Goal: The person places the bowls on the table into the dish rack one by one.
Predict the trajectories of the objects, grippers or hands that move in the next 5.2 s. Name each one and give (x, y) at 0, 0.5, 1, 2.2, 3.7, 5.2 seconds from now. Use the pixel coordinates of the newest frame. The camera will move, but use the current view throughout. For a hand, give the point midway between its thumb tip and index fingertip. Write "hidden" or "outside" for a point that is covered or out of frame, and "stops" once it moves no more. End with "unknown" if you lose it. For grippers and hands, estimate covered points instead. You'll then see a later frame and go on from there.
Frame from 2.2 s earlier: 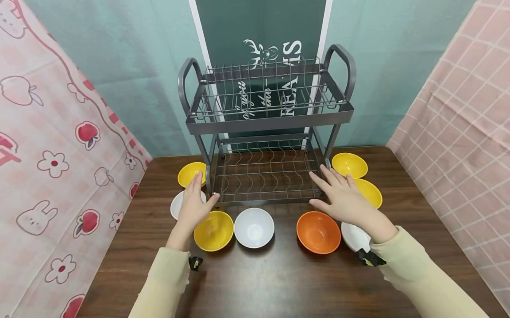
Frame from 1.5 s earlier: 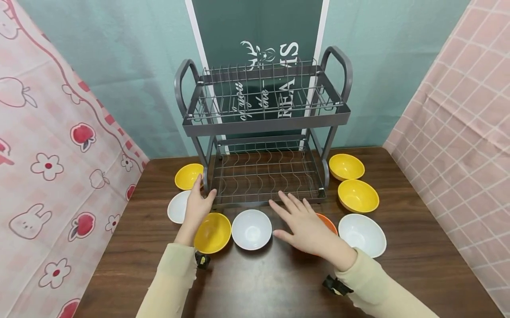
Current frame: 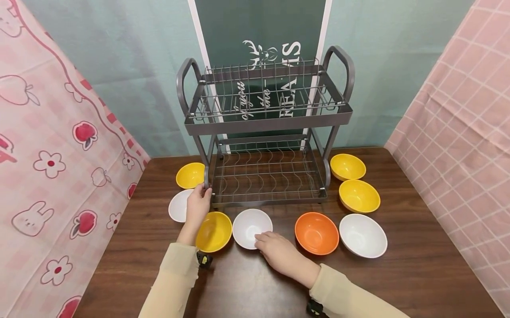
small white bowl: (252, 229) (252, 228) (255, 230) (259, 217) (265, 199) (251, 185)
left hand: (212, 188) (212, 186) (210, 185) (246, 209) (255, 203) (245, 194)
right hand: (263, 252) (269, 250) (274, 251) (278, 239) (274, 202) (254, 186)

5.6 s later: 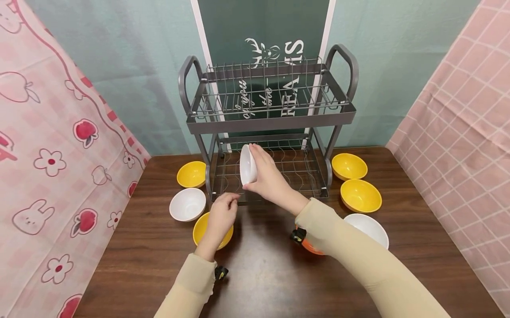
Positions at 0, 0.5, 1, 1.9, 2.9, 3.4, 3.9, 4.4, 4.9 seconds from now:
small white bowl: (248, 165) (244, 160) (248, 156) (246, 150) (244, 147) stops
right hand: (250, 166) (246, 160) (250, 156) (246, 149) (245, 148) (242, 146) stops

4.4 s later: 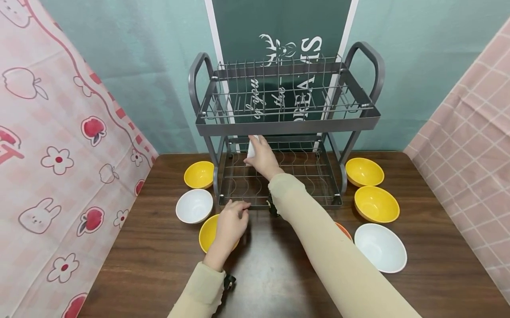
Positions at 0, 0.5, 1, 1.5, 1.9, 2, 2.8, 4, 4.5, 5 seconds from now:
right hand: (251, 147) (251, 147) (253, 147) (257, 146) (259, 153) (259, 157) (271, 189) (312, 238) (317, 251) (320, 253)

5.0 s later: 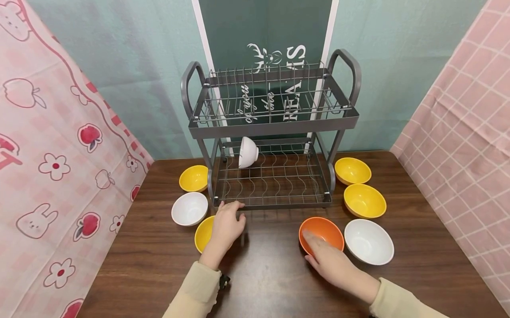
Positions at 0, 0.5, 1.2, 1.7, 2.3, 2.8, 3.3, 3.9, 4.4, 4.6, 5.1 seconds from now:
orange bowl: (321, 238) (322, 238) (312, 236) (306, 234) (295, 232) (291, 231) (284, 225) (277, 220) (274, 213) (269, 211) (262, 208)
right hand: (310, 248) (311, 255) (307, 259) (300, 257) (291, 256) (289, 256) (286, 241) (288, 228) (282, 218) (277, 216) (271, 213)

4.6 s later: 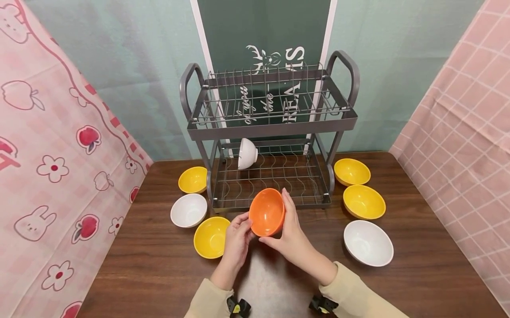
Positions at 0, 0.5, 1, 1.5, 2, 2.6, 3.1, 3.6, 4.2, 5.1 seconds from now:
orange bowl: (267, 213) (260, 211) (254, 207) (248, 196) (239, 186) (234, 184) stops
left hand: (257, 219) (251, 217) (246, 213) (229, 212) (224, 214) stops
right hand: (276, 218) (270, 215) (260, 209) (253, 197) (243, 188) (234, 189) (230, 188) stops

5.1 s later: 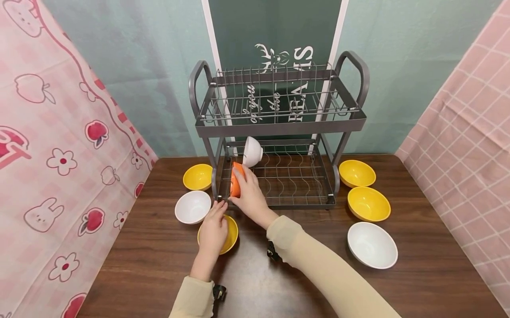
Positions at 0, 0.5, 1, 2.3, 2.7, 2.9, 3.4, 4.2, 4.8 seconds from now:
right hand: (235, 184) (234, 185) (235, 185) (260, 193) (272, 200) (280, 204) (306, 211) (351, 230) (356, 251)

